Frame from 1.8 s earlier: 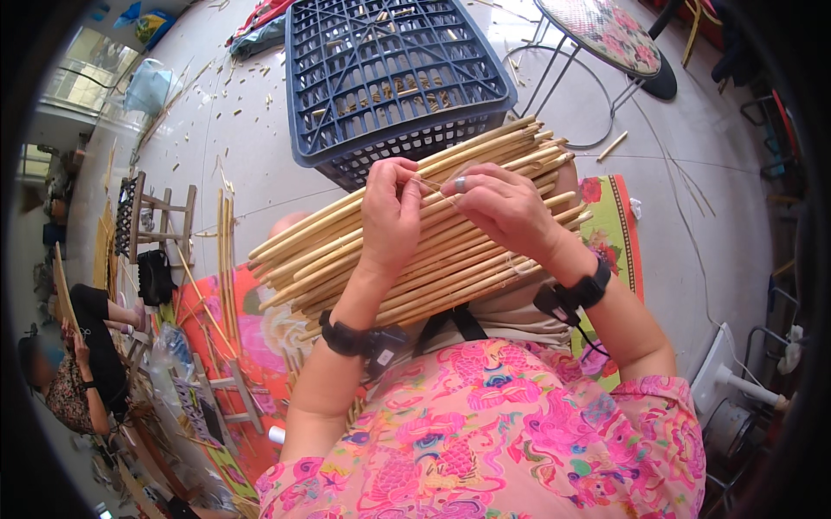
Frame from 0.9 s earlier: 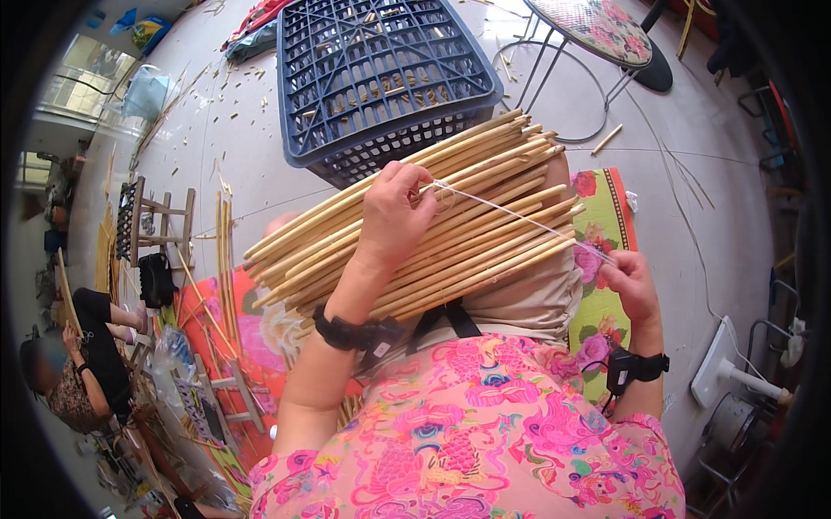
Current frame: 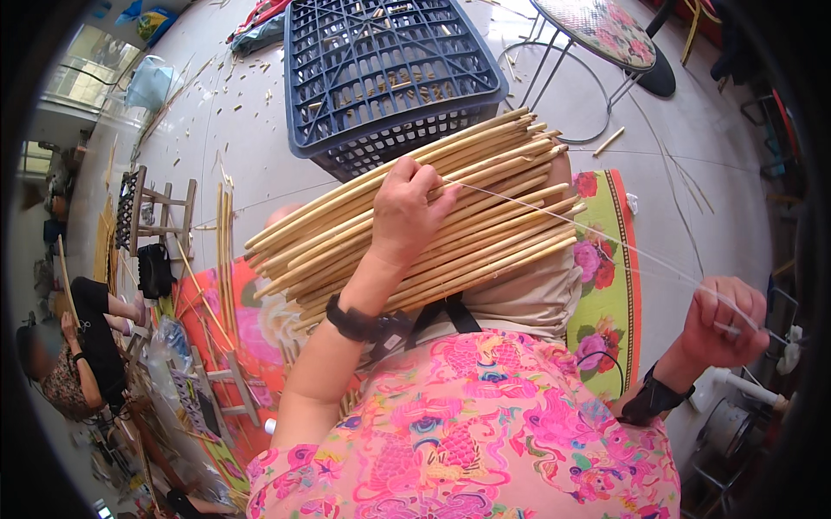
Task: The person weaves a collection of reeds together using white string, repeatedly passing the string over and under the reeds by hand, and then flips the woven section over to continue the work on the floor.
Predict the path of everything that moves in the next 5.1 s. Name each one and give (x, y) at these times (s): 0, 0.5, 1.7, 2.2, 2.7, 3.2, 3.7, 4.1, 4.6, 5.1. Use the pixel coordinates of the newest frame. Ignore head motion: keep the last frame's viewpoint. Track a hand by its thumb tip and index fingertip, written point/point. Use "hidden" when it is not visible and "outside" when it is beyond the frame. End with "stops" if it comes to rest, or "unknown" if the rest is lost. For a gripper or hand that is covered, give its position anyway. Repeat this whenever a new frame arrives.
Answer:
woven reed panel: (422, 231) (423, 231) (419, 232) (421, 231) (423, 229) (419, 226) (418, 225) (401, 195) (411, 191) (413, 191)
white string: (584, 228) (587, 225) (620, 259) (607, 281) (607, 271) (638, 227) (625, 224) (592, 179) (539, 134) (514, 120)
left hand: (454, 189)/(435, 189) (431, 177)/(428, 161) (454, 186)/(440, 188) (434, 177)/(432, 177) (431, 177)/(429, 173) (396, 240)/(385, 214) (359, 255)/(365, 233) (299, 135)/(303, 119) (320, 121)/(314, 97) (373, 127)/(366, 94)
right hand: (764, 342)/(742, 340) (775, 356)/(755, 341) unknown

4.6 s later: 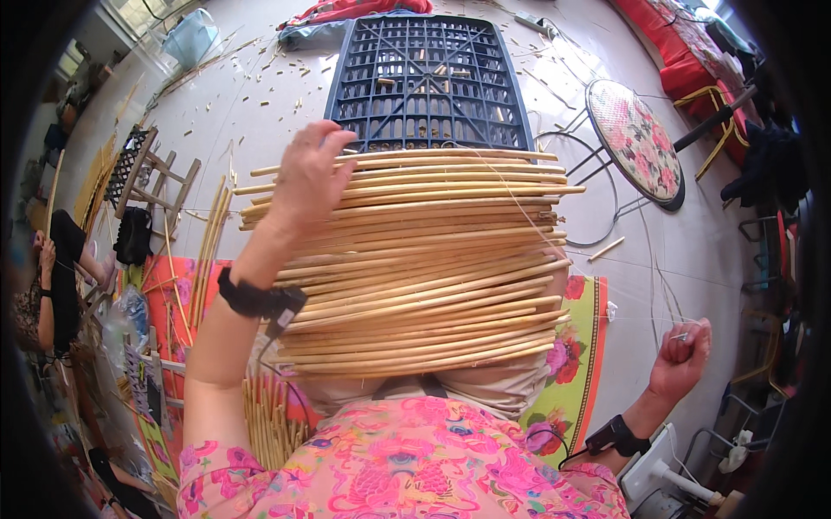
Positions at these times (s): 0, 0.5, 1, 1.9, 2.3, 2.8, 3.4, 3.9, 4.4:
white string: (552, 240) (533, 221) (592, 246) (451, 281) (446, 230) (441, 275) (442, 211) (450, 204) (464, 201)
left hand: (351, 164)/(353, 137) (401, 190)/(406, 154) (437, 162)/(437, 134) (421, 107)/(429, 112) (428, 119)/(438, 118) (429, 130)/(439, 129) (421, 126)/(431, 126) (417, 121)/(427, 123) (419, 133)/(425, 133)
right hand: (707, 326)/(692, 347) (638, 313)/(627, 301) (758, 422)/(758, 398) (563, 403)/(558, 392) (479, 250)/(477, 239) (477, 194)/(473, 187) (446, 152)/(441, 137) (442, 158)/(446, 154) (503, 303)/(503, 298)

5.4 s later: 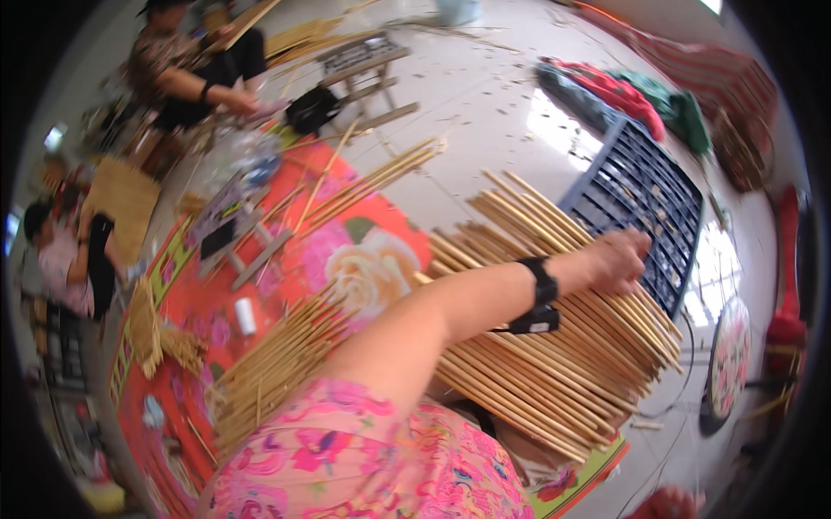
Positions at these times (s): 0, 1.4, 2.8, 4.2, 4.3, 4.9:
green and yellow thread snips: hidden (236, 210) hidden (613, 274) (612, 272) (604, 256)
left hand: (635, 292)/(625, 282) (665, 267)/(666, 257) (229, 215)/(224, 220) (612, 254)/(608, 251) stops
right hand: (682, 514)/(674, 518) (680, 466)/(693, 453) (532, 375)/(531, 369) (632, 296)/(639, 286) (631, 289)/(639, 283) (622, 273)/(629, 269)

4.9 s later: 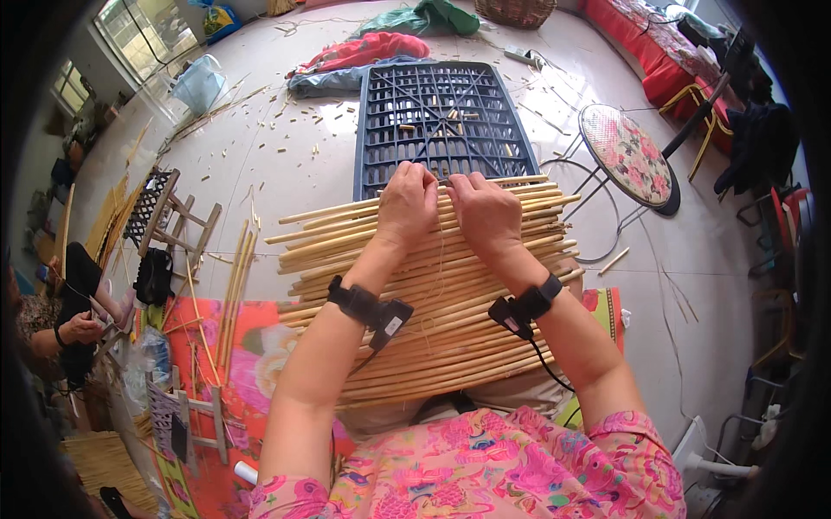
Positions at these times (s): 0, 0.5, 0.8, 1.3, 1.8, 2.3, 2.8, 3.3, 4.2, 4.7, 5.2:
woven reed panel: (435, 288) (435, 288) (435, 288) (435, 288) (435, 288) (435, 288) (433, 288) (437, 290) (439, 262) (412, 199) (422, 224)
white string: (440, 253) (377, 320) (401, 317) (401, 317) (401, 317) (414, 309) (523, 301) (631, 355) hidden hidden hidden
green and yellow thread snips: (447, 184) (369, 226) (134, 269) (93, 347) hidden hidden hidden hidden hidden hidden hidden
left hand: (433, 181)/(427, 183) (361, 235)/(372, 229) (106, 284)/(114, 284) (114, 350)/(106, 353) (160, 283)/(159, 272) (350, 327)/(357, 315) (337, 231)/(344, 209) (388, 205)/(380, 199) (346, 195)/(336, 196) (288, 181)/(301, 185) (317, 245)/(330, 245)
right hand: (455, 193)/(458, 184) (360, 261)/(357, 222) (344, 277)/(320, 236) (541, 264)/(539, 239) (485, 327)/(484, 317) (446, 355)/(443, 349) (657, 309)/(662, 309) (730, 350)/(737, 334) (502, 355)/(501, 354) (539, 136)/(545, 154) (543, 192)/(546, 197)

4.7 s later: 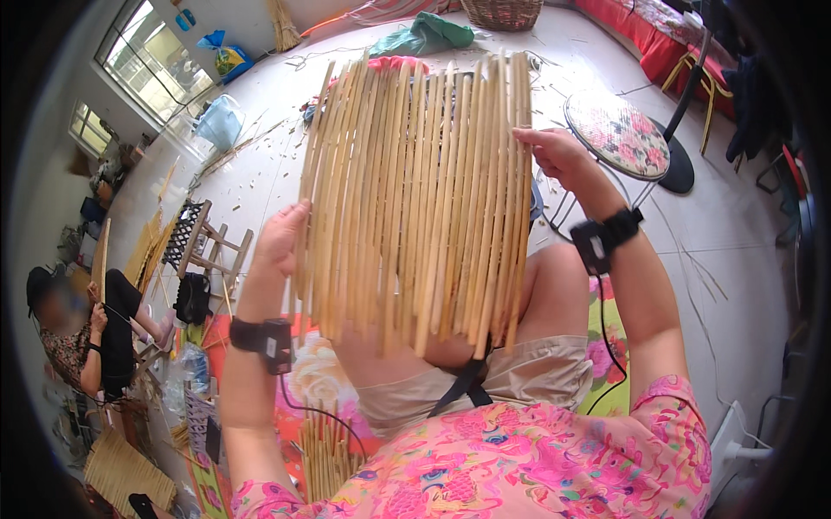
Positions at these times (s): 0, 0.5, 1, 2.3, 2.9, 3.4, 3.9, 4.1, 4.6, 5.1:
woven reed panel: (415, 208) (431, 231) (427, 232) (452, 240) stops
left hand: (301, 202)/(313, 205) (334, 257)/(347, 256) (336, 253)/(353, 249) (359, 287)/(371, 293) (357, 289)/(370, 290) (358, 290)/(372, 286) (358, 289)/(373, 284) (349, 283)/(369, 288) (362, 288)/(376, 283) (358, 289)/(372, 283)
right hand: (517, 130)/(526, 146) (535, 184)/(541, 189) (520, 241)/(511, 247) (569, 266)/(543, 264) (574, 266)/(545, 265) (579, 261)/(543, 261) (578, 259)/(548, 259) (578, 260)/(550, 257) (579, 260)/(546, 260) (572, 263)/(543, 261)

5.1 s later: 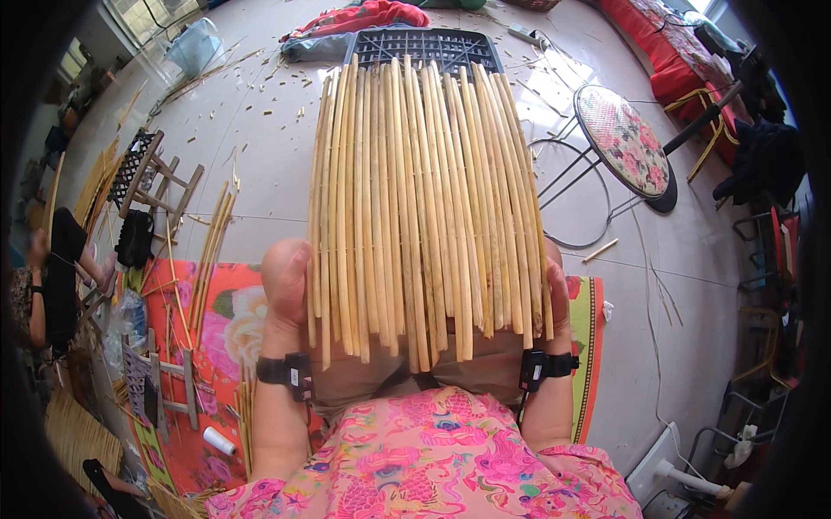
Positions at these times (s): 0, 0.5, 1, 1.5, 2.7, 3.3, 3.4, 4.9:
woven reed panel: (423, 208) (422, 207) (414, 212) (414, 211) (268, 258) (212, 320) (214, 322) (233, 323)
white string: hidden hidden hidden hidden hidden (365, 313) (365, 313) (435, 314)
left hand: (311, 248)/(326, 242) (314, 248)/(330, 239) (278, 236)/(323, 218) (289, 234)/(333, 221) (213, 331)/(213, 309) (189, 358)/(194, 347) (190, 360)/(195, 350) (201, 373)/(209, 369)
right hand: (553, 261)/(520, 250) (545, 261)/(521, 250) (561, 258)/(530, 243) (565, 255)/(535, 246) (414, 289)/(400, 280) (276, 343)/(288, 340) (281, 351)/(293, 344) (440, 296)/(445, 310)

